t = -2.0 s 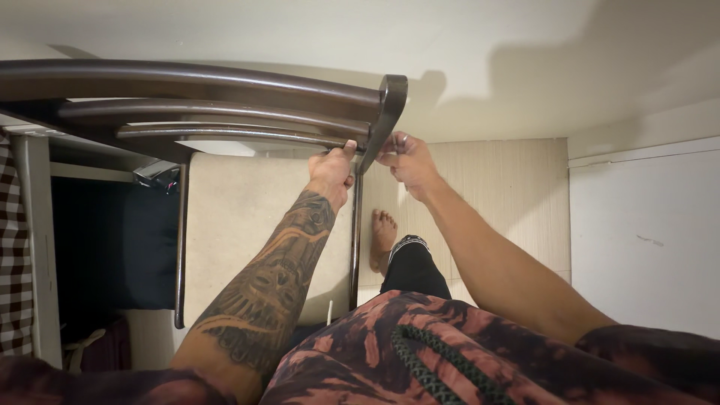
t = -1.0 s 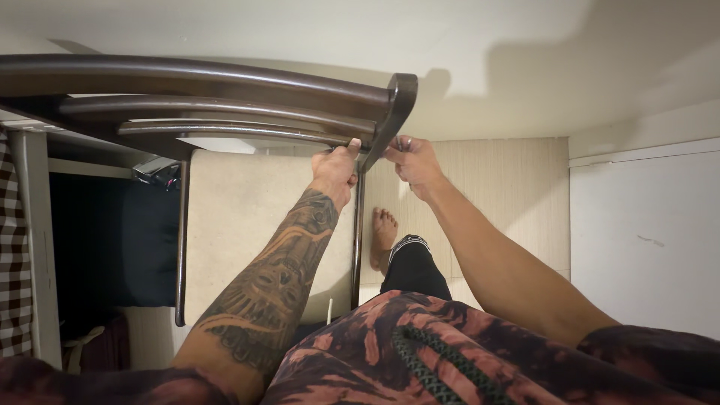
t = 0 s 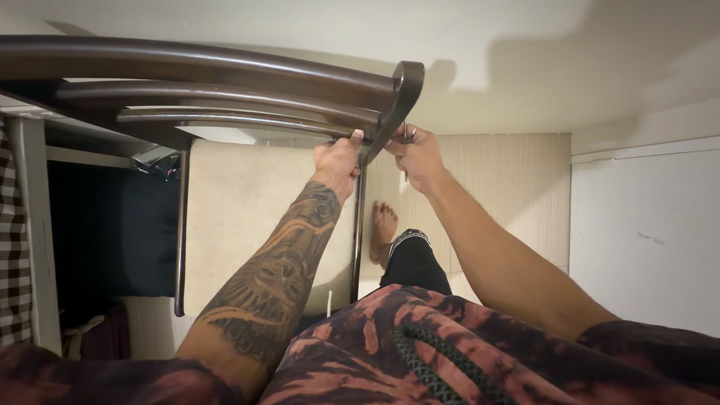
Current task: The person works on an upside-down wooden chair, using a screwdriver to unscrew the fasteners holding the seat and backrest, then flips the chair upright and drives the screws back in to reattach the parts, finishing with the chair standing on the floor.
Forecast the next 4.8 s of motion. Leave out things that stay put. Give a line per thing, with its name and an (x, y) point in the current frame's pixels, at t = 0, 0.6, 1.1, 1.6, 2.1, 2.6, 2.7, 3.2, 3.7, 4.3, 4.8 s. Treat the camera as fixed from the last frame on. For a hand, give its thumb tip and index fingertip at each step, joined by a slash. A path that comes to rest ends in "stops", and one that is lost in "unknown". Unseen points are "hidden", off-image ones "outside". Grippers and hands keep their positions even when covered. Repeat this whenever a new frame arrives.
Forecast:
thin metal screwdriver: (405, 152) (420, 146) (405, 143) (403, 143) (399, 142) (396, 142) (397, 141) (397, 142) (398, 138) stops
right hand: (385, 142)/(391, 139) (413, 154)/(407, 141) (410, 149)/(407, 143) (405, 148)/(402, 141) (400, 145)/(402, 142) (398, 141)/(397, 139) (400, 141)/(398, 140) (396, 145)/(400, 142) (399, 138)/(398, 136) (400, 134)/(390, 133) (404, 141)/(405, 142)

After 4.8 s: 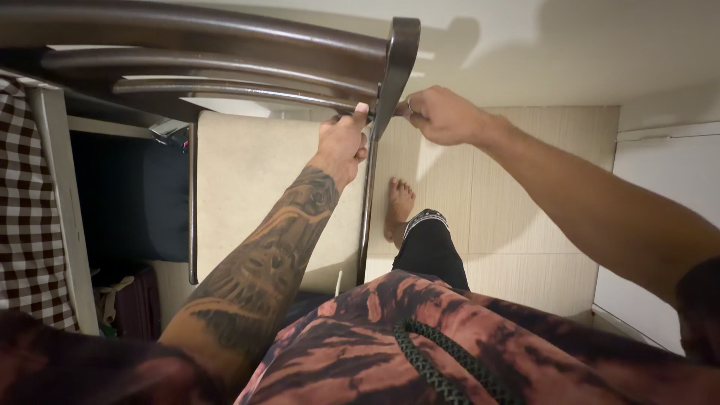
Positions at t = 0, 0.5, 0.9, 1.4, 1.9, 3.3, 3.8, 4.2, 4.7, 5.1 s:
thin metal screwdriver: (409, 111) (409, 112) (406, 120) (414, 108) (420, 133) (419, 210) (427, 221) (424, 200) outside outside
long dark screw: hidden hidden hidden hidden hidden (390, 230) (370, 213) (343, 183) (304, 28) outside
left hand: (365, 104)/(363, 117) (367, 105)/(363, 118) (367, 104)/(366, 120) (370, 102)/(368, 118) (370, 100)/(371, 119) (394, 205)/(402, 208) (375, 231)/(386, 211) (342, 199)/(340, 192) (289, 40)/(298, 54) outside
right hand: (412, 118)/(413, 119) (409, 117)/(410, 122) (402, 124)/(409, 124) (405, 119)/(397, 121) (409, 120)/(400, 127) (449, 191)/(450, 188) (430, 188)/(423, 182) (418, 172)/(407, 166) (434, 11)/outside (417, 1)/outside

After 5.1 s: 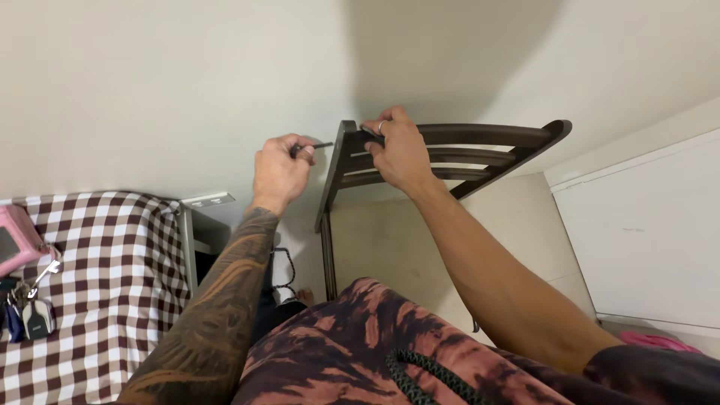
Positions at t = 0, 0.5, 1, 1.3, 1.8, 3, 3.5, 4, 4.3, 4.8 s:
long dark screw: (322, 145) (333, 144) (335, 144) (333, 144) (339, 143) (342, 142) stops
long dark screw: (295, 151) (310, 145) (310, 145) (305, 144) (318, 137) hidden hidden hidden hidden hidden
left hand: (308, 148)/(313, 146) (322, 145)/(327, 143) (329, 142)/(325, 147) (323, 142)/(326, 144) (335, 137)/(334, 147) (332, 135)/(335, 143) (334, 135)/(340, 138) (335, 131)/(336, 145) (337, 137)/(343, 142) (335, 140)/(341, 142)

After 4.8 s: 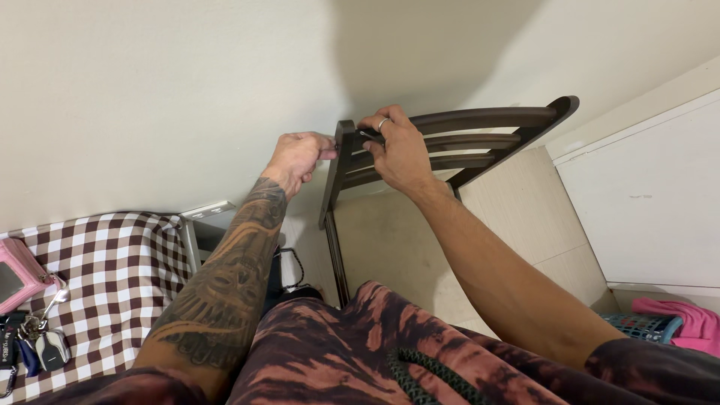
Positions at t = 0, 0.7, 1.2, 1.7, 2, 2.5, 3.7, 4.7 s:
thin metal screwdriver: (371, 135) (371, 138) (354, 171) (305, 155) (307, 154) (313, 150) (325, 151) (323, 150)
long dark screw: hidden (299, 142) (333, 193) (279, 156) (282, 155) (291, 145) hidden hidden
left hand: (326, 144)/(333, 145) (331, 147)/(326, 141) (355, 187)/(355, 186) (306, 158)/(299, 163) (311, 157)/(304, 160) (317, 152)/(311, 160) (321, 151)/(322, 158) (327, 148)/(326, 156)
right hand: (367, 145)/(363, 127) (367, 146)/(362, 128) (361, 157)/(342, 149) (358, 166)/(345, 110) (360, 157)/(348, 123) stops

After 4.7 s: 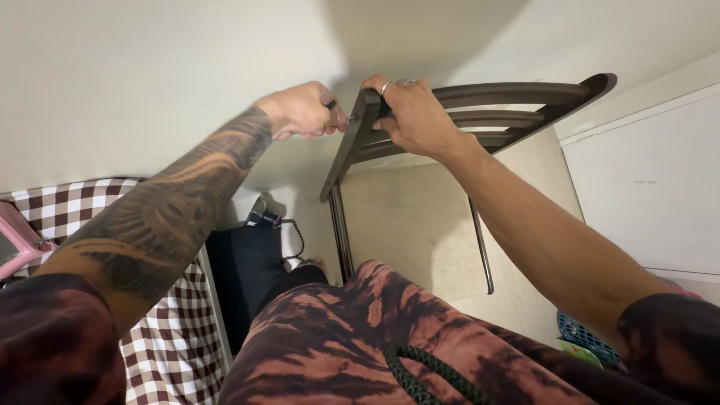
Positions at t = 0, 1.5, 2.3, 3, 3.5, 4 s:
thin metal screwdriver: (335, 121) (275, 143) (284, 154) (339, 243) (329, 250) (294, 183)
long dark screw: (357, 118) hidden (344, 140) stops
long dark screw: hidden hidden hidden hidden (346, 187) (330, 174)
left hand: (340, 119)/(338, 128) (333, 127)/(346, 117) (284, 154)/(288, 155) (336, 180)/(339, 169) (332, 196)/(336, 202) (315, 178)/(315, 177)
right hand: (376, 125)/(369, 91) (371, 123)/(362, 88) (361, 125)/(351, 83) (341, 206)/(339, 204) (343, 200)/(346, 197) (385, 154)/(372, 167)

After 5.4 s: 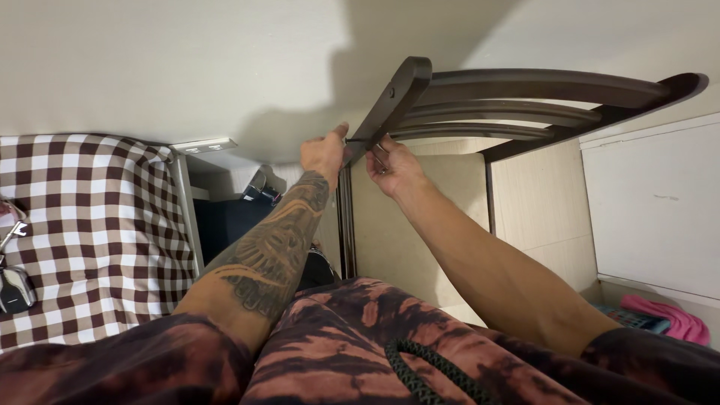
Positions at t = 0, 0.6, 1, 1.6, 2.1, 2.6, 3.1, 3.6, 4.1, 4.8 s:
thin metal screwdriver: hidden (321, 187) (320, 186) (317, 185) (315, 183) (313, 181) (313, 182) (318, 166) (322, 150) (321, 185)

